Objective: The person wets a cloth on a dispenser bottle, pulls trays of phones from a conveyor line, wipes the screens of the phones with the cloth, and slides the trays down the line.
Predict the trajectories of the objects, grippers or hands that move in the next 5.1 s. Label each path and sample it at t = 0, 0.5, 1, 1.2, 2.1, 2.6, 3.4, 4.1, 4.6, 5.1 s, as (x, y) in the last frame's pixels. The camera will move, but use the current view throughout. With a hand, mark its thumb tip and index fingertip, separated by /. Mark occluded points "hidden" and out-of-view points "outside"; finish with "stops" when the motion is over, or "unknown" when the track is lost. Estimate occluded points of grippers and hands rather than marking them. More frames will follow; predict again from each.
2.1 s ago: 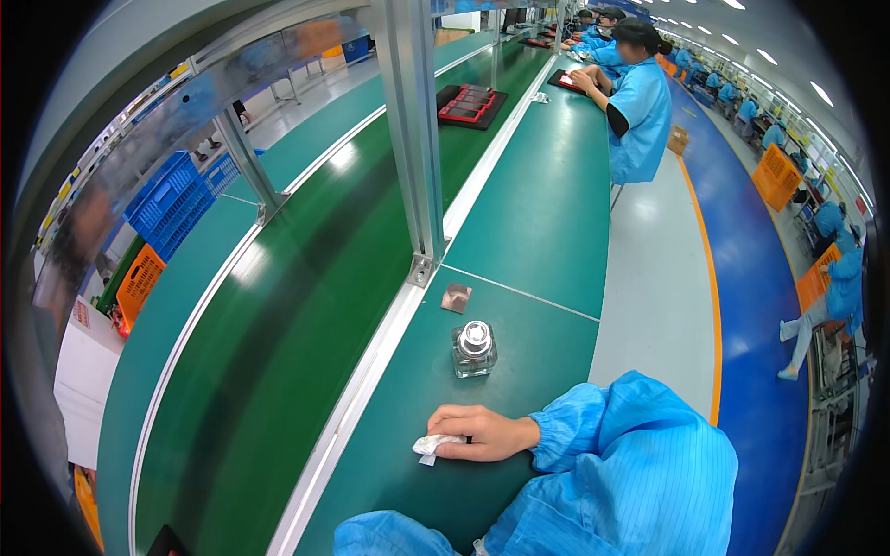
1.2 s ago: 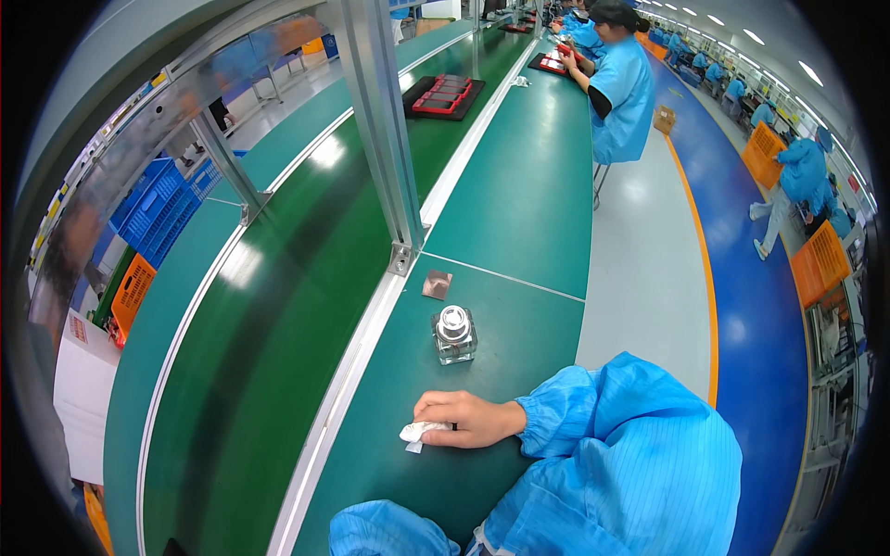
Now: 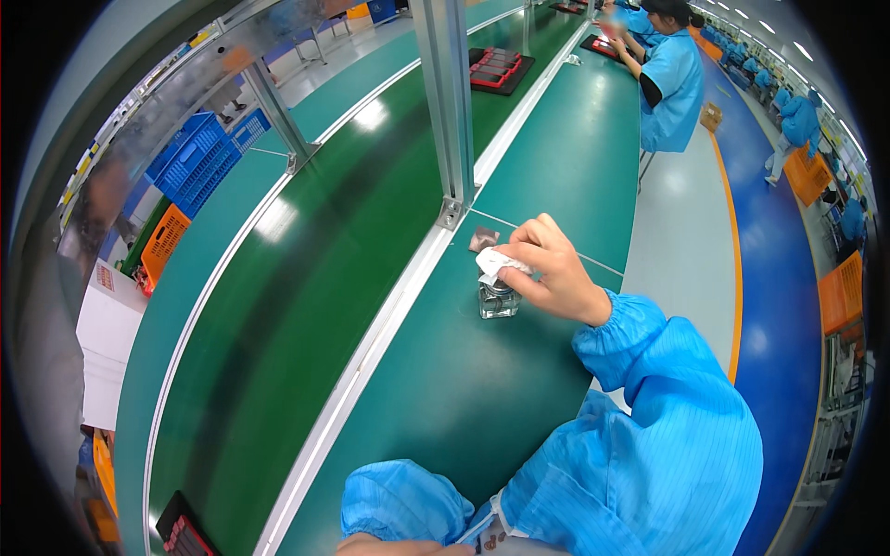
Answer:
white cleaning cloth: (496, 264) (511, 196) hidden hidden (508, 98) (497, 86) (427, 147) (522, 145) (572, 173) (595, 182)
black tray of red phones: (496, 69) (496, 69) hidden hidden (489, 74) (476, 73) (436, 116) (377, 179) (326, 333) (359, 443)
left hand: outside (327, 310)/(335, 322) (336, 308)/(340, 317) (334, 329)/(336, 338) (312, 366)/(314, 374) (360, 221)/(361, 222) (400, 167)/(398, 168) (342, 233)/(313, 228) (320, 437)/(304, 419) outside/(318, 539)
right hand: (500, 275)/(493, 257) (523, 206)/(513, 193) (533, 150)/(526, 149) (526, 150)/(523, 148) (511, 92)/(503, 95) (501, 80)/(495, 84) (434, 137)/(427, 143) (529, 137)/(513, 139) (584, 169)/(569, 167) (610, 184)/(592, 176)

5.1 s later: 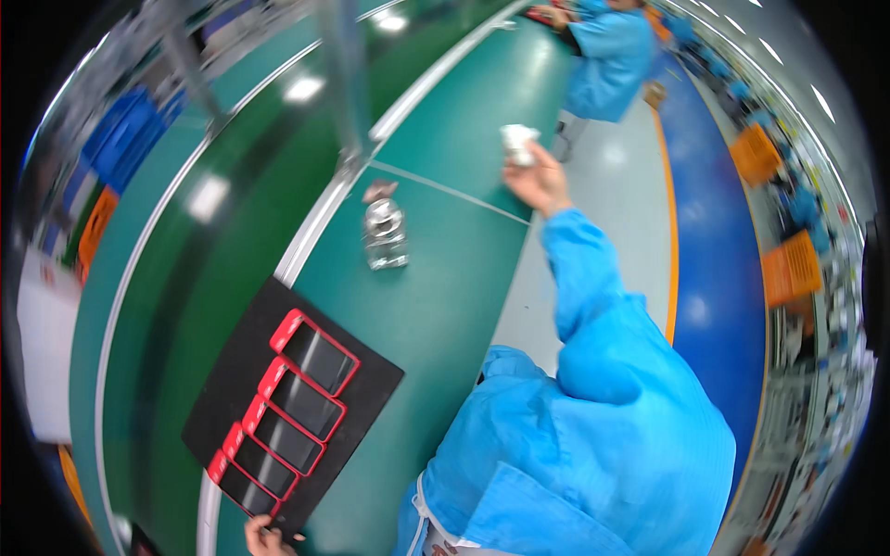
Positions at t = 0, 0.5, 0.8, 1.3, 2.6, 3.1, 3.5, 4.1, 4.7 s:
white cleaning cloth: (519, 143) (371, 376) (300, 345) (327, 385) (295, 339) (301, 396) (279, 385) (323, 444) (307, 448)
left hand: (272, 529)/(257, 511) (374, 450)/(360, 436) (406, 431)/(384, 413) (405, 431)/(389, 422) (389, 450)/(375, 441) (389, 451)/(377, 443) (388, 455)/(378, 448) (376, 470)/(360, 459) (345, 493)/(329, 484)
right hand: (533, 145)/(516, 137) (394, 374)/(374, 360) (320, 349)/(301, 342) (349, 377)/(321, 374) (316, 345)/(304, 336) (324, 393)/(300, 390) (303, 386)/(289, 384) (331, 433)/(315, 431) (318, 442)/(302, 442)

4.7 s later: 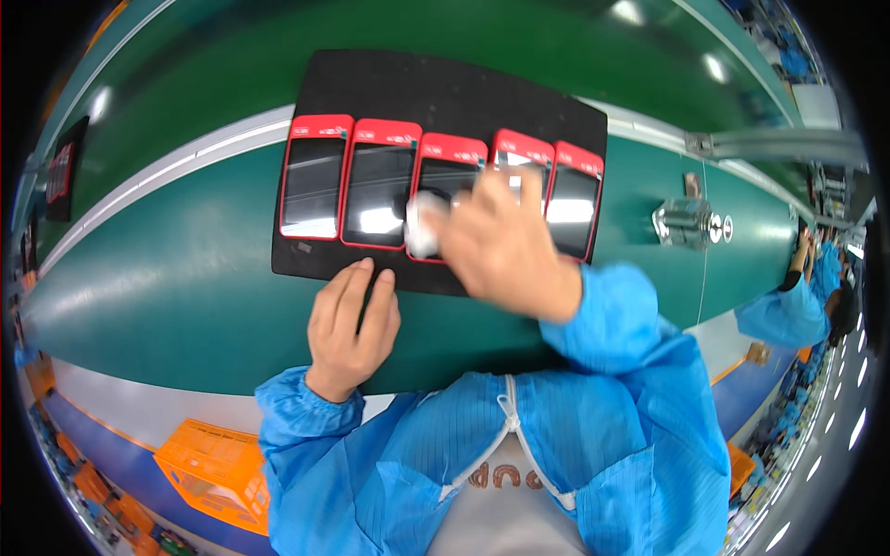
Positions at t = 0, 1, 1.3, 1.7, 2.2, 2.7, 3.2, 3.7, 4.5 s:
white cleaning cloth: (424, 224) (356, 122) (356, 172) (310, 119) (271, 231) (299, 259) (570, 179) (629, 212) (640, 217)
black tray of red phones: (445, 174) (445, 174) (445, 174) (445, 174) (445, 174) (445, 174) (445, 174) (443, 168) (443, 132)
left hand: (383, 298)/(388, 277) (373, 297)/(375, 279) (352, 290)/(353, 268) (351, 285)/(347, 270) (346, 292)/(341, 277) (357, 289)/(351, 291) (408, 287)/(403, 275) (390, 262)/(422, 238) (427, 216)/(445, 207)
right hand: (444, 234)/(430, 213) (374, 145)/(369, 130) (376, 178)/(364, 158) (328, 136)/(336, 135) (295, 227)/(298, 220) (328, 263)/(332, 256) (578, 199)/(575, 179) (630, 224)/(636, 201) (642, 231)/(648, 207)

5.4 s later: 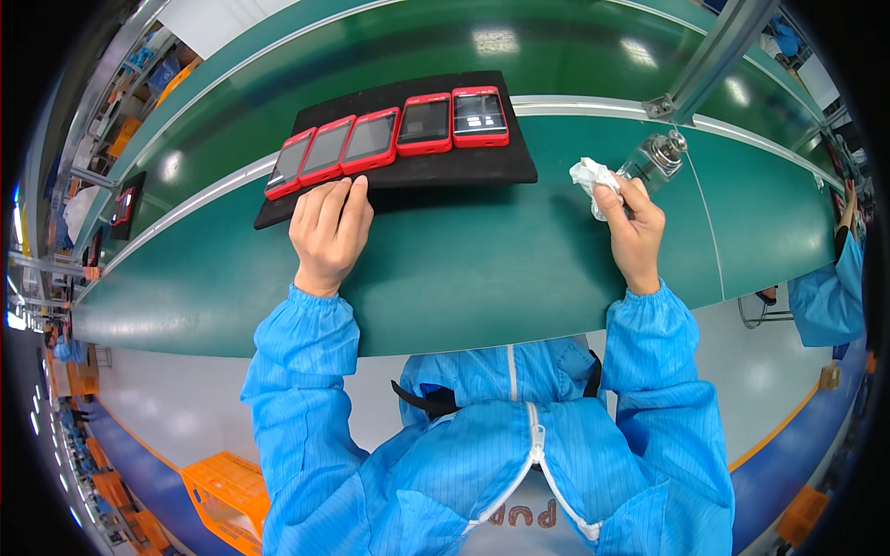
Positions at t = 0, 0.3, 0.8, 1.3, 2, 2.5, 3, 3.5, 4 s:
white cleaning cloth: (594, 181) (595, 181) (601, 182) (541, 189) (537, 200) (546, 197) (546, 194) (550, 194) (544, 202)
black tray of red phones: (395, 145) (389, 141) (375, 135) (365, 87) (371, 70) (377, 63) (363, 69) (356, 69) (355, 65)
left hand: (356, 192)/(361, 178) (354, 188)/(360, 173) (334, 180)/(337, 167) (312, 140)/(304, 139) (331, 118)/(311, 119) (346, 115)/(323, 114) (329, 116)/(314, 114) (336, 118)/(324, 113) (370, 103)/(360, 91)
right hand: (595, 189)/(600, 170) (599, 191)/(602, 171) (605, 193)/(605, 173) (546, 209)/(550, 184) (540, 222)/(547, 198) (546, 219)/(554, 192) (547, 216)/(557, 188) (549, 213)/(558, 187) (542, 221)/(551, 193)

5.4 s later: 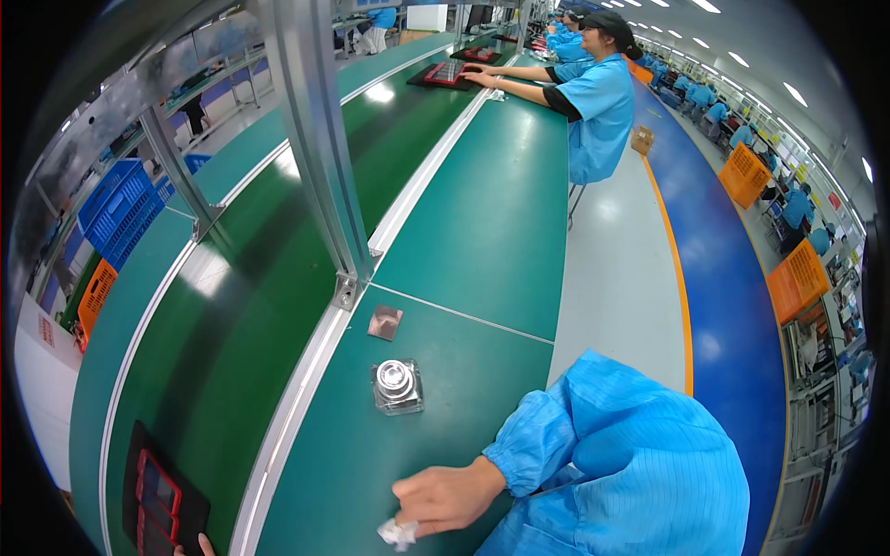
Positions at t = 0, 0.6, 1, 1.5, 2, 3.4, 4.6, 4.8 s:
white cleaning cloth: (398, 532) hidden hidden hidden hidden (357, 519) hidden hidden
left hand: (202, 538)/(180, 549) (209, 552)/outside outside outside outside (452, 530)/(455, 503) outside/(490, 542) outside/(497, 543)
right hand: (417, 537)/(402, 526) (419, 547)/(379, 533) (413, 547)/(386, 533) (426, 550)/(379, 533) (412, 538)/(378, 531) (371, 530)/(363, 518) (400, 547)/(386, 539) (400, 548)/(386, 540)

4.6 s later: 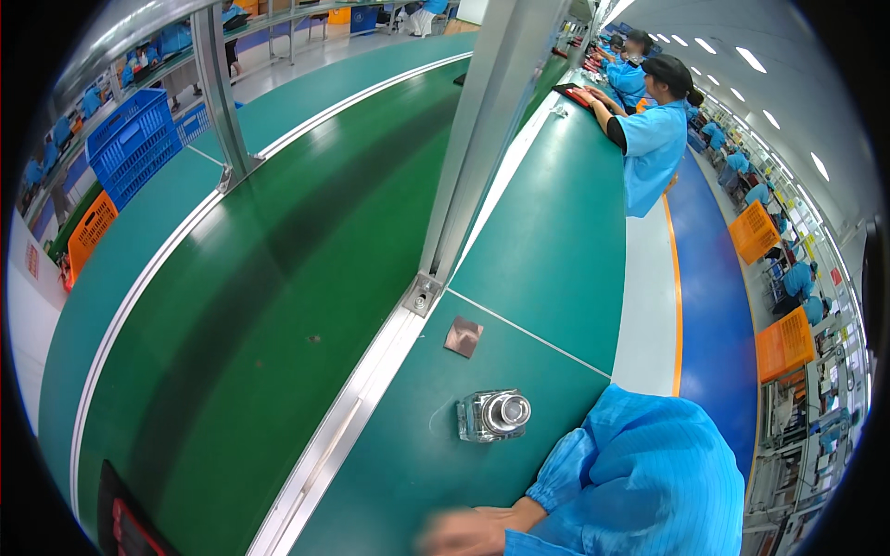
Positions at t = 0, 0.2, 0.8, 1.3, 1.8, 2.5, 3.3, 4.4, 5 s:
white cleaning cloth: hidden hidden hidden hidden hidden hidden (443, 555) outside outside
left hand: outside/(489, 550) outside/(496, 553) outside/(460, 554) outside/(463, 549) outside/(473, 545) (467, 547)/(485, 534) (476, 538)/(496, 527) outside/(521, 549) unknown
right hand: outside outside outside outside outside outside/(443, 555) outside outside/(451, 552) outside/(455, 550)

